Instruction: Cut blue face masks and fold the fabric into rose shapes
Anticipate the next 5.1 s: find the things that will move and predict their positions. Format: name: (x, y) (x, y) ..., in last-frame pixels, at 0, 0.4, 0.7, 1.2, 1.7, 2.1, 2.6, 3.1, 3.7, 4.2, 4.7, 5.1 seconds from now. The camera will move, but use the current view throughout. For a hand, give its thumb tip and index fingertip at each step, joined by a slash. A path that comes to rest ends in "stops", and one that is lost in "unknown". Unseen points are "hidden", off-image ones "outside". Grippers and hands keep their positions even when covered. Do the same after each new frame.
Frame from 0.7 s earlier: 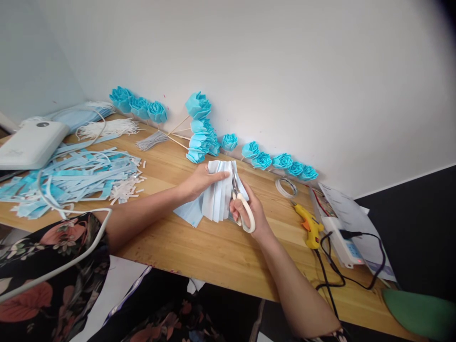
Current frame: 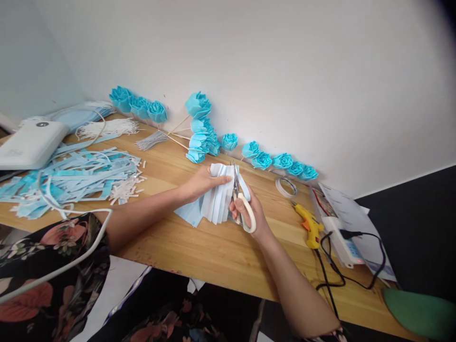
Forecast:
white-handled scissors: (239, 196) (238, 195) (239, 195) (240, 194) (240, 193) (240, 193) (251, 189) (269, 189) (271, 184) (267, 194) (274, 198) (282, 202)
blue and white pleated face mask: (220, 194) (220, 194) (220, 195) (220, 198) (220, 198) (220, 197) (218, 191) (221, 195) (206, 178) (229, 179) (264, 183) (299, 179)
left hand: (234, 178)/(228, 179) (233, 179)/(228, 180) (233, 179)/(228, 180) (235, 184)/(229, 188) (235, 184)/(228, 186) (234, 183)/(227, 185) (230, 175)/(229, 177) (234, 181)/(240, 173) (216, 157)/(214, 159) (242, 158)/(234, 157) (279, 173)/(267, 176) (230, 186)/(227, 183)
right hand: (233, 198)/(234, 179) (232, 197)/(234, 179) (233, 197)/(234, 180) (235, 196)/(237, 177) (235, 196)/(236, 177) (235, 194)/(237, 176) (260, 194)/(242, 174) (281, 192)/(253, 186) (262, 188)/(270, 172) (264, 193)/(268, 192) (271, 182)/(269, 175) (300, 181)/(302, 185)

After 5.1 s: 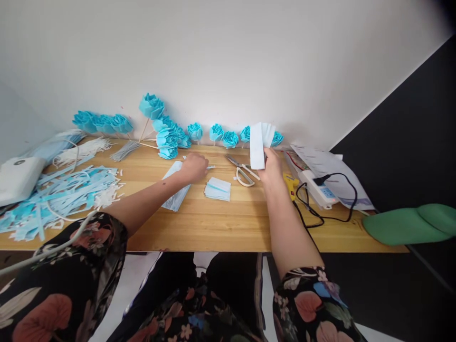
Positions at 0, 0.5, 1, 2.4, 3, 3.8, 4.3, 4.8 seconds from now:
blue and white pleated face mask: (259, 144) (258, 144) (256, 146) (228, 154) (210, 162) (202, 166) (203, 172) (201, 170)
narrow mask edge strip: (210, 168) (217, 161) (226, 152) (106, 211) hidden hidden hidden hidden
left hand: (206, 170)/(203, 169) (235, 173)/(233, 174) (219, 158)/(217, 158) (122, 155)/(126, 152) (205, 153)/(204, 159) (191, 153)/(193, 158) (192, 157)/(197, 161) (189, 153)/(194, 150)
right hand: (260, 145)/(263, 149) (258, 145)/(260, 148) (256, 146)/(258, 150) (231, 155)/(231, 155) (216, 161)/(213, 160) (216, 159)/(217, 167) (217, 161)/(215, 161) (212, 166)/(212, 166)

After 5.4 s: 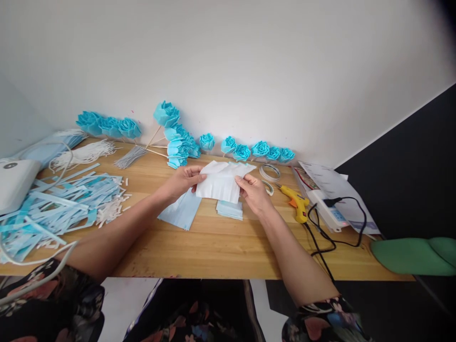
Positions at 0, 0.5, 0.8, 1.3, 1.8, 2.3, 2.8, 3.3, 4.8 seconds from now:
blue and white pleated face mask: (222, 181) (218, 192) (220, 187) (217, 186) (219, 185) (219, 184) (220, 179) (219, 182) (219, 196)
left hand: (210, 177)/(208, 181) (204, 174)/(207, 176) (208, 174)/(208, 172) (205, 171)/(206, 164) (206, 175)/(212, 176) (207, 175)/(213, 173) (211, 183)/(214, 168) (206, 178)/(208, 180) (214, 174)/(201, 186)
right hand: (235, 178)/(233, 178) (232, 184)/(231, 183) (236, 179)/(227, 174) (232, 179)/(232, 168) (234, 177)/(234, 165) (227, 185)/(232, 162) (231, 181)/(229, 172) (231, 181)/(229, 177) (214, 201)/(222, 205)

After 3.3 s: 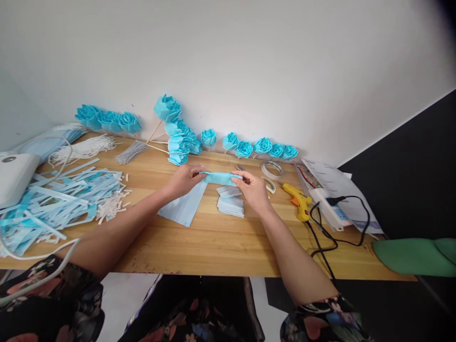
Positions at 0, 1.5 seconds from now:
blue and white pleated face mask: (220, 179) (220, 194)
left hand: (207, 175)/(209, 177) (215, 171)/(202, 183)
right hand: (232, 178)/(231, 174) (215, 198)/(223, 202)

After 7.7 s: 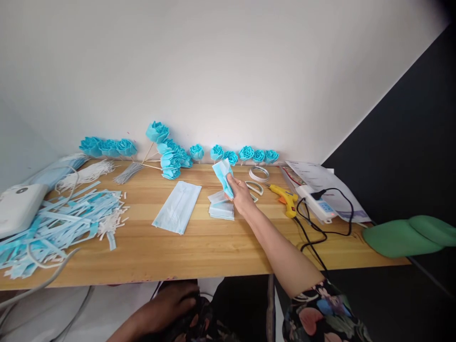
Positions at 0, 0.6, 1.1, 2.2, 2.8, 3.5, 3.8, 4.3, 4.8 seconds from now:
blue and white pleated face mask: (224, 177) (220, 180) (210, 189) stops
right hand: (230, 173)/(229, 191) (224, 177)/(226, 193) (226, 176)/(215, 191) (222, 179)/(229, 191) (225, 177)/(231, 188) (229, 177)/(235, 188) (229, 176)/(232, 187) (225, 179)/(225, 182) (228, 178)/(227, 183)

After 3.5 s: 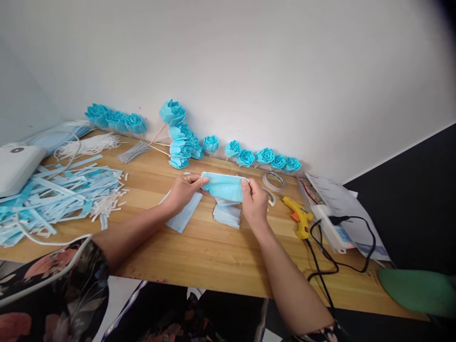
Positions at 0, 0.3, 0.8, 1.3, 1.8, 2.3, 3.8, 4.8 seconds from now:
right hand: (244, 181)/(248, 195) (244, 180)/(245, 193) (240, 183)/(237, 185) (243, 182)/(239, 187) (244, 181)/(242, 189) (244, 182)/(249, 197) (242, 183)/(248, 198) (236, 182)/(236, 191)

